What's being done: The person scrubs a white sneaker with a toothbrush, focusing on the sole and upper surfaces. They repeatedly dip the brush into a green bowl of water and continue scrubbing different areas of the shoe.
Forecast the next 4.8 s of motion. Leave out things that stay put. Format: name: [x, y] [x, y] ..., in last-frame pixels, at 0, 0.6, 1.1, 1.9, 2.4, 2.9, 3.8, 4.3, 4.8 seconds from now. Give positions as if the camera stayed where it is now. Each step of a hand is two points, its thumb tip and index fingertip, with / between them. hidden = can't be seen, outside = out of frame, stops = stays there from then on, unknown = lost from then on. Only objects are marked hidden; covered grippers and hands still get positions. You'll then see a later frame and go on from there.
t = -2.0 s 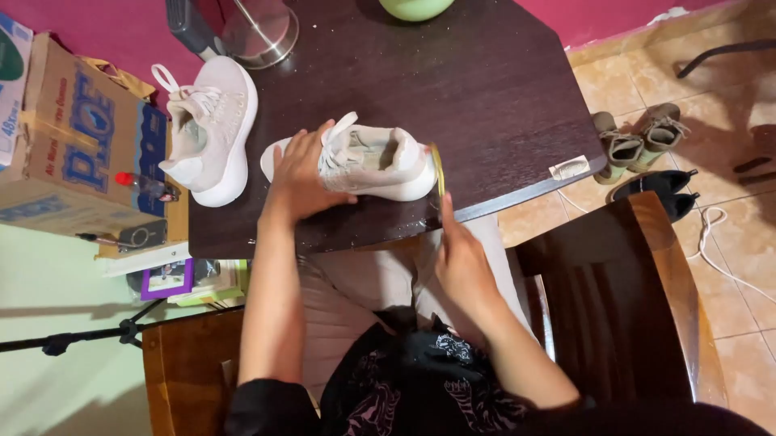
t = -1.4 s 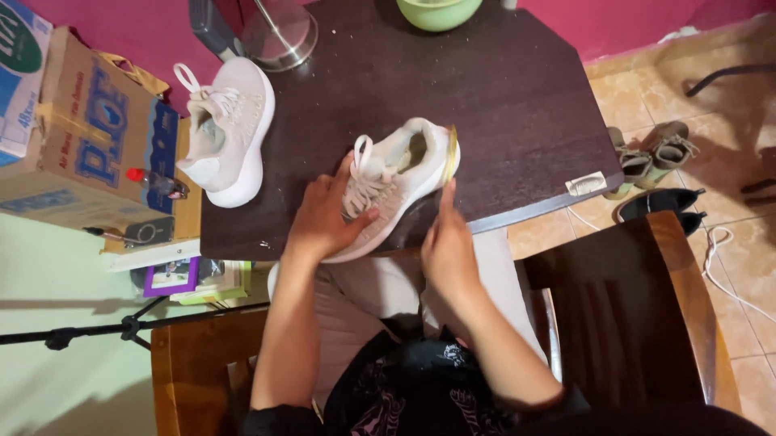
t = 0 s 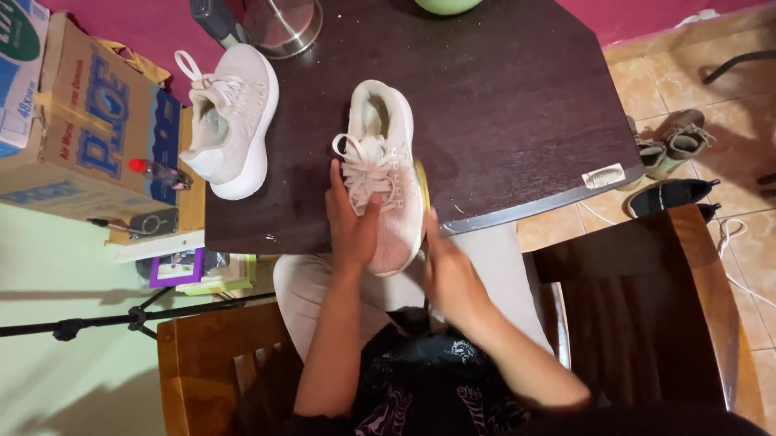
white sneaker: [383, 173] [380, 169] [377, 165] [367, 154] [365, 152] [354, 144] stops
yellow toothbrush: [424, 197] [431, 249] [427, 255] [421, 244] [426, 257] [432, 247] [440, 232] [444, 224] [510, 218]
left hand: [377, 192]/[333, 161] [366, 187]/[332, 164] [360, 178]/[326, 153] [350, 171]/[308, 150] [349, 169]/[304, 151] [349, 169]/[307, 153] [415, 197]/[428, 170] [420, 197]/[430, 170] [420, 203]/[422, 179]
right hand: [430, 256]/[431, 212] [439, 321]/[438, 270] [432, 325]/[432, 279] [428, 299]/[426, 262] [442, 297]/[437, 271] [438, 290]/[439, 262] [441, 289]/[448, 250] [442, 279]/[447, 238] [500, 270]/[509, 236]

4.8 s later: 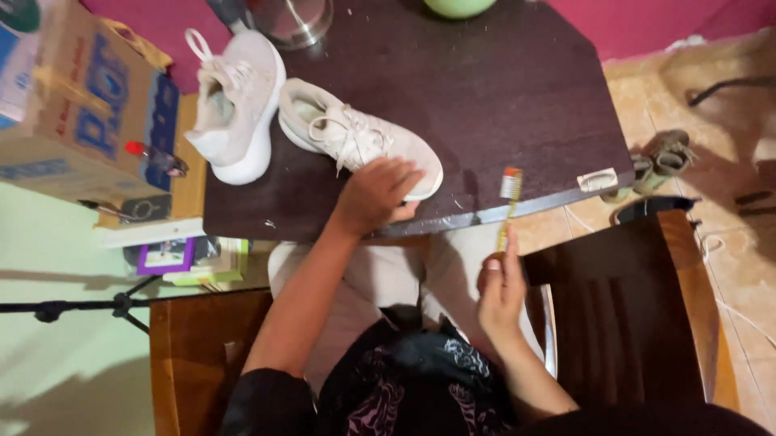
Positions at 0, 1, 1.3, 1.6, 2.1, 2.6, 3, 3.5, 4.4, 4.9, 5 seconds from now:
white sneaker: [360, 139] [380, 196] [377, 184] [369, 177] [361, 166] [352, 162] [349, 159] [346, 161] [343, 162] [352, 169] [353, 173]
yellow toothbrush: [507, 214] [419, 220] [402, 204] [440, 156] [396, 158] [366, 180] [381, 159] [392, 153] [397, 135] [381, 164] [382, 168]
left hand: [420, 196]/[425, 172] [365, 242]/[361, 166] [346, 223]/[344, 153] [324, 205]/[327, 136] [307, 186]/[312, 121] [296, 185]/[296, 121] [296, 179]/[294, 117] [294, 184]/[289, 122] [293, 188]/[285, 121] [366, 200]/[296, 132] [365, 196]/[303, 144]
right hand: [495, 264]/[505, 231] [436, 263]/[422, 246] [426, 247]/[418, 230] [443, 212]/[445, 186] [418, 213]/[403, 187] [393, 226]/[375, 206] [408, 204]/[395, 179] [413, 200]/[401, 205] [409, 198]/[398, 172] [412, 216]/[396, 191] [426, 220]/[404, 198]

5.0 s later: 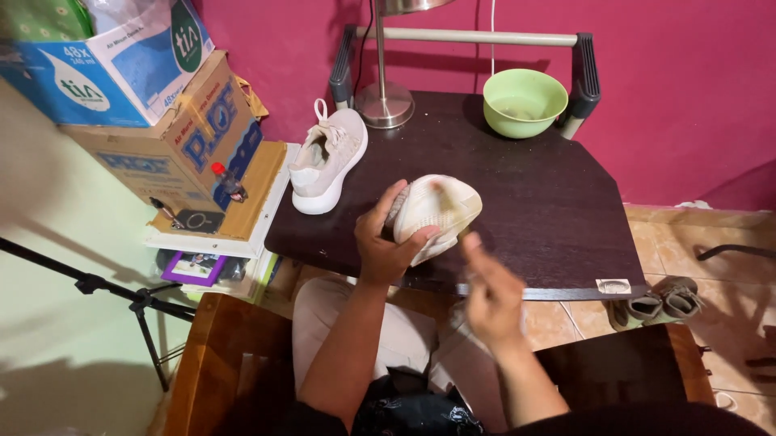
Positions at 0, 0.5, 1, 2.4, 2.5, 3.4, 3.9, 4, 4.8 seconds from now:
white sneaker: [433, 216] [443, 222] [460, 215] [468, 228] [468, 227] [479, 207] stops
yellow toothbrush: [453, 218] [489, 232] [510, 267] [520, 257] [471, 277] [451, 239] [477, 224] [493, 213] [470, 223]
left hand: [438, 234]/[401, 186] [458, 240]/[437, 210] [472, 247]/[463, 229] [477, 264]/[463, 236] [472, 255]/[460, 230] [429, 195]/[442, 157] [429, 184]/[444, 148] [427, 184]/[443, 148] [413, 195]/[443, 147]
right hand: [477, 267]/[467, 243] [503, 293]/[507, 262] [522, 327]/[527, 296] [523, 306]/[519, 283] [488, 319]/[475, 320] [476, 278]/[466, 260] [491, 260]/[477, 255] [502, 256]/[488, 252] [498, 254]/[484, 258]

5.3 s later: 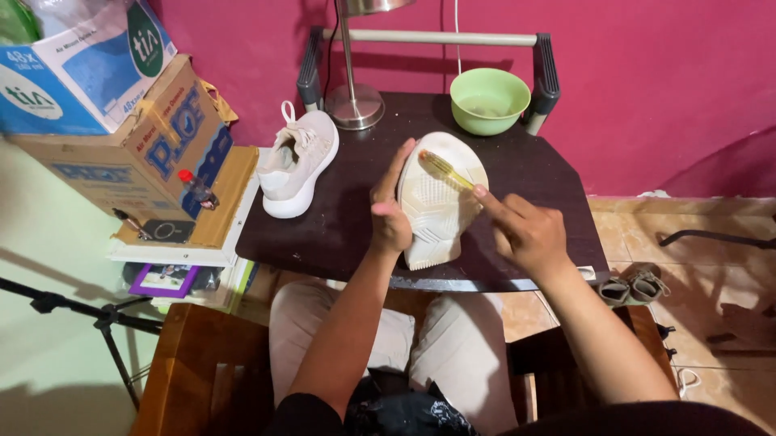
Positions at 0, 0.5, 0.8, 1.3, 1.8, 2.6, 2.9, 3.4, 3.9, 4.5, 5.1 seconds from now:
white sneaker: [439, 197] [445, 190] [455, 186] [459, 186] [466, 187] [456, 184] [423, 184] [405, 186] stops
yellow toothbrush: [455, 177] [477, 187] [467, 221] [465, 222] [468, 218] [491, 189] [473, 151] [415, 216] [414, 227] [439, 222] [408, 239]
left hand: [363, 218]/[406, 141] [380, 187]/[416, 126] [412, 167]/[427, 122] [422, 154]/[429, 121] [431, 150]/[442, 116] [424, 149]/[424, 118] [392, 156]/[385, 130] [361, 170]/[356, 141] [364, 167]/[362, 137] [365, 167]/[370, 135] [358, 169]/[361, 139]
right hand: [501, 214]/[476, 194] [528, 225]/[500, 201] [529, 243]/[492, 229] [523, 250]/[486, 229] [521, 249]/[490, 225] [531, 235]/[508, 207] [501, 203]/[483, 191] [431, 263]/[419, 255] [432, 264]/[416, 251] [453, 261]/[444, 249] [432, 274]/[421, 255]

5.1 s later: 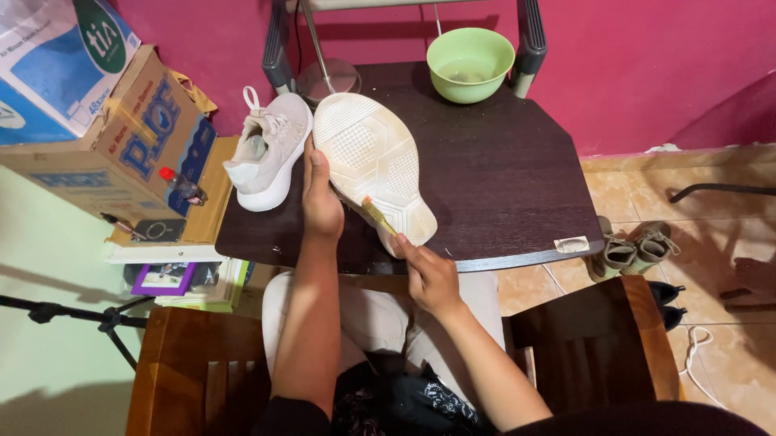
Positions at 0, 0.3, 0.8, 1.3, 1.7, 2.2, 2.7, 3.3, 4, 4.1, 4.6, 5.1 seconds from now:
yellow toothbrush: [384, 224] [407, 218] [442, 216] [444, 214] [434, 220] [459, 205] [366, 254] [420, 224] [443, 218] [419, 232] [461, 215] [441, 219]
left hand: [314, 157]/[317, 123] [314, 160]/[317, 127] [307, 159]/[309, 124] [304, 156]/[306, 123] [308, 158]/[308, 126] [316, 150]/[318, 118] [320, 144]/[323, 113] [309, 147]/[315, 120] [316, 144]/[324, 118] [316, 145]/[326, 121] [327, 140]/[334, 113] [325, 139]/[332, 111]
right hand: [413, 258]/[399, 240] [428, 250]/[414, 235] [451, 257]/[447, 233] [452, 258]/[449, 232] [451, 261]/[444, 240] [470, 250]/[468, 227] [399, 278]/[380, 269] [448, 262]/[435, 242] [460, 260]/[453, 238] [447, 268]/[434, 248] [472, 257]/[468, 234] [462, 260]/[452, 242]

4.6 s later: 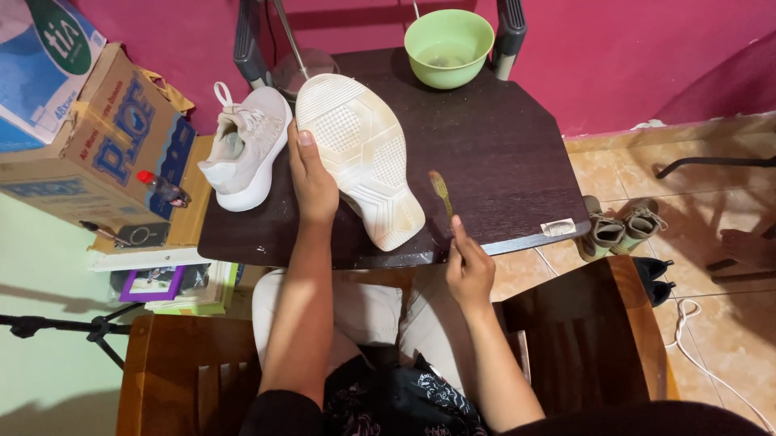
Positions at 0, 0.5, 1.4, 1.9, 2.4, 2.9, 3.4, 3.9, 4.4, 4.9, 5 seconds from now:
white sneaker: [358, 159] [358, 156] [358, 161] [359, 163] [362, 164] [366, 162] [370, 162] [372, 164] [379, 164] [375, 163] [372, 163]
yellow toothbrush: [446, 203] [427, 209] [434, 202] [397, 210] [406, 210] [412, 200] [458, 198] [459, 199] [444, 185] [416, 193] [403, 205]
left hand: [299, 134]/[306, 106] [298, 133]/[304, 103] [297, 139]/[305, 111] [300, 141]/[306, 112] [307, 144]/[313, 113] [308, 145]/[317, 113] [312, 144]/[321, 111] [314, 150]/[320, 119] [322, 138]/[337, 104] [317, 137]/[327, 104] [314, 137]/[323, 104]
right hand: [459, 246]/[454, 223] [450, 250]/[438, 231] [449, 248]/[443, 223] [424, 248]/[411, 230] [429, 247]/[419, 225] [435, 237]/[425, 216] [454, 225]/[456, 201] [464, 224]/[452, 236] [458, 213]/[449, 225] [431, 224]/[421, 231] [423, 235]/[412, 241]

